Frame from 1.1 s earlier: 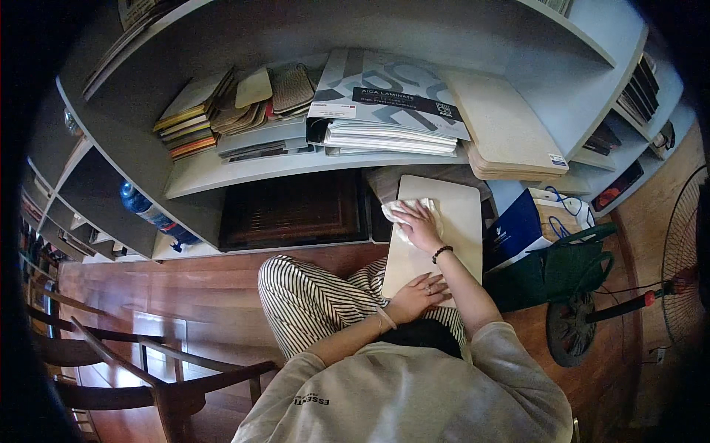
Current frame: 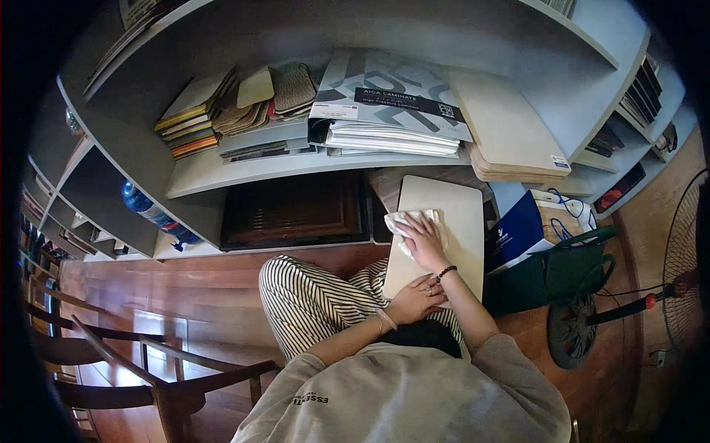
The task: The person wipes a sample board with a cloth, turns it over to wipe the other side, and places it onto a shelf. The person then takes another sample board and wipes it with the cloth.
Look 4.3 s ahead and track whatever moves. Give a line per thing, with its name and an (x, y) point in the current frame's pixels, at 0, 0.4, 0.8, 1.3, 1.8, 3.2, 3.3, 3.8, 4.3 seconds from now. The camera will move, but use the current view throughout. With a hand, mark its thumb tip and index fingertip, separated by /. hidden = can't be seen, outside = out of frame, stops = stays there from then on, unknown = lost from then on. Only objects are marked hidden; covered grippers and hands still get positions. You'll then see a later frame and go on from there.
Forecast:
white cloth: (415, 227) (415, 227) (419, 187) (421, 229) (435, 198) (447, 211) (446, 208) (448, 230) (456, 203)
right hand: (406, 238)/(398, 222) (410, 241)/(399, 227) (408, 192)/(403, 179) (412, 239)/(405, 224) (424, 205)/(419, 191) (436, 216)/(434, 201) (435, 214)/(433, 198) (438, 236)/(437, 218) (445, 207)/(446, 191)

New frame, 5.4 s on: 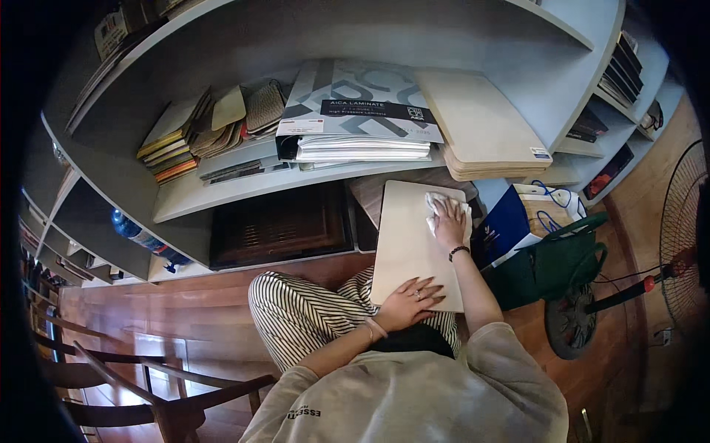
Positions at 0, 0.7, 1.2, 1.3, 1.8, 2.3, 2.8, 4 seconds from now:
white cloth: (447, 212) (453, 206) (454, 218) (451, 232) (455, 218) (450, 252) (452, 226) (453, 240)
right hand: (435, 217)/(436, 200) (441, 210)/(443, 193) (441, 224)/(442, 207) (440, 239)/(441, 221) (442, 224)/(442, 206) (439, 260)/(438, 241) (441, 233)/(441, 216) (442, 247)/(440, 229)

